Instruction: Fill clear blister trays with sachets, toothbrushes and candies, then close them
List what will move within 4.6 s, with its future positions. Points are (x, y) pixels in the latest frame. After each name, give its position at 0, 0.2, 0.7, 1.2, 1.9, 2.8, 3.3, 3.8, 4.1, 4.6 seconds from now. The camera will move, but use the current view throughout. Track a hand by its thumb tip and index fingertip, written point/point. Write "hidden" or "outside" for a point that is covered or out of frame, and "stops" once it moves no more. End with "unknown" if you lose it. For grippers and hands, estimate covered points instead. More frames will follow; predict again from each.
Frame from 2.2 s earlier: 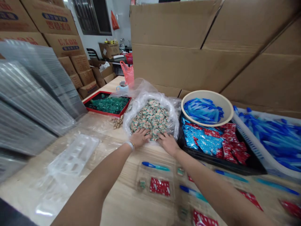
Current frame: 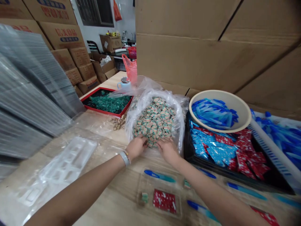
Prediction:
left hand: (146, 146)/(148, 145) (147, 148)/(149, 145) (148, 146)/(153, 146) (148, 147)/(151, 148) (151, 147)/(153, 147) (152, 147)/(155, 146) (145, 145)/(147, 144) (146, 148)/(148, 147) stops
right hand: (158, 146)/(156, 145) (156, 147)/(154, 146) (157, 147)/(153, 144) (155, 145)/(153, 147) (155, 146)/(153, 148) (157, 144)/(155, 145) (158, 148)/(156, 148) (153, 148)/(152, 150) (154, 149)/(152, 149) (152, 144)/(149, 144)

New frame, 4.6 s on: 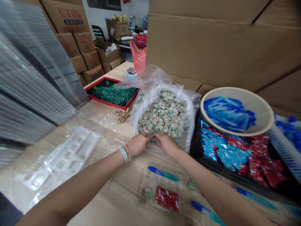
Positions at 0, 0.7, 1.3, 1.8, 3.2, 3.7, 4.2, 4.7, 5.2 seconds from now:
small beige and green candy: hidden hidden hidden (142, 137) (144, 141) (145, 141) (178, 188) outside outside
small beige and green candy: hidden hidden hidden (146, 146) (148, 146) (151, 142) outside hidden outside
left hand: (147, 142)/(152, 142) (149, 151)/(151, 151) (145, 146)/(149, 145) (143, 139)/(143, 140) (145, 141)/(147, 140) (148, 144)/(150, 144) (188, 202)/(184, 196) outside outside
right hand: (158, 140)/(154, 139) (155, 145)/(152, 143) (155, 142)/(152, 141) (148, 146)/(143, 147) (151, 150)/(148, 149) (153, 149)/(150, 146) outside unknown

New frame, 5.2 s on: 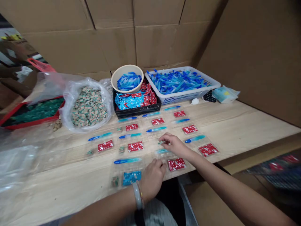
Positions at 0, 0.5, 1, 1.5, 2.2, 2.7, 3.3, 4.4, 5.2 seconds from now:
small beige and green candy: (163, 163) (163, 165) (162, 169) (161, 169) (161, 169) (161, 169) hidden hidden hidden
small beige and green candy: (161, 143) (151, 143) (151, 143) (151, 142) hidden hidden hidden hidden hidden
left hand: (163, 170)/(166, 170) (163, 170)/(162, 171) (159, 170)/(159, 167) (158, 170)/(159, 168) (153, 157)/(153, 143) (151, 157)/(151, 142) (73, 125)/(77, 125) (77, 126)/(81, 127) (80, 126)/(84, 126)
right hand: (163, 144)/(160, 142) (153, 141)/(151, 144) (154, 145)/(149, 142) (168, 174)/(164, 171) (158, 152)/(155, 146) (152, 145)/(149, 141) (89, 121)/(87, 124) (87, 123)/(85, 125) (87, 126)/(83, 127)

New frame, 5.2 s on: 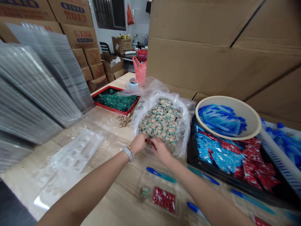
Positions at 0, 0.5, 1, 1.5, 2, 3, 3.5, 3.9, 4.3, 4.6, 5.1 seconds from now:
left hand: (147, 142)/(150, 144) (148, 148)/(150, 149) (147, 142)/(149, 143) (148, 147)/(151, 148) (150, 147)/(153, 146) (144, 151)/(146, 153) (144, 151)/(147, 152) (153, 144)/(156, 143) (157, 145)/(159, 145) (158, 145)/(159, 144) (158, 145)/(161, 144)
right hand: (153, 145)/(149, 144) (153, 148)/(150, 148) (154, 145)/(150, 143) (154, 147)/(152, 148) (155, 149)/(152, 145) (153, 143)/(150, 143) (156, 139)/(153, 140) (159, 141)/(156, 141) (163, 138)/(161, 139) (164, 137)/(162, 136) (163, 140)/(161, 140)

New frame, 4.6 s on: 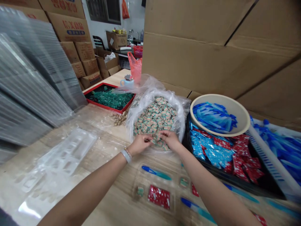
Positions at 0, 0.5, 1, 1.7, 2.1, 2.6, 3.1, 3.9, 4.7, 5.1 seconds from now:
small beige and green candy: hidden hidden hidden (151, 140) (151, 141) (152, 146) (147, 143) (143, 146) (149, 154) (148, 145)
small beige and green candy: hidden hidden hidden hidden hidden hidden (158, 139) (153, 146) (150, 147) (154, 147)
left hand: (153, 143)/(154, 142) (153, 144)/(157, 143) (151, 143)/(152, 144) (153, 143)/(153, 142) (152, 144)/(152, 143) (150, 148)/(153, 147) (146, 146)/(149, 145) (142, 150)/(144, 150) (148, 157)/(150, 156) (146, 147)/(149, 147)
right hand: (160, 135)/(158, 135) (159, 138)/(156, 138) (162, 131)/(161, 131) (156, 141)/(152, 139) (155, 139)/(153, 139) (158, 143)/(154, 141) (159, 140)/(155, 139) (155, 148)/(151, 149) (150, 150)/(149, 148) (156, 151)/(151, 149)

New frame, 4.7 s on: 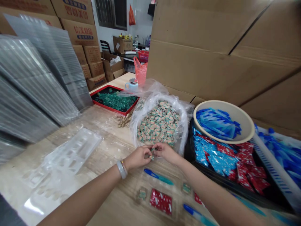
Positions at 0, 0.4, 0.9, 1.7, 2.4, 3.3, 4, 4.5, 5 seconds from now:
small beige and green candy: (151, 157) (151, 148) (180, 171) outside hidden (254, 224) hidden hidden hidden
small beige and green candy: (153, 150) (156, 150) (159, 144) outside outside hidden outside outside outside
left hand: (151, 160)/(153, 159) (149, 150)/(152, 150) unknown
right hand: (152, 153)/(152, 151) (159, 154)/(153, 152) (162, 152)/(158, 150) outside outside unknown

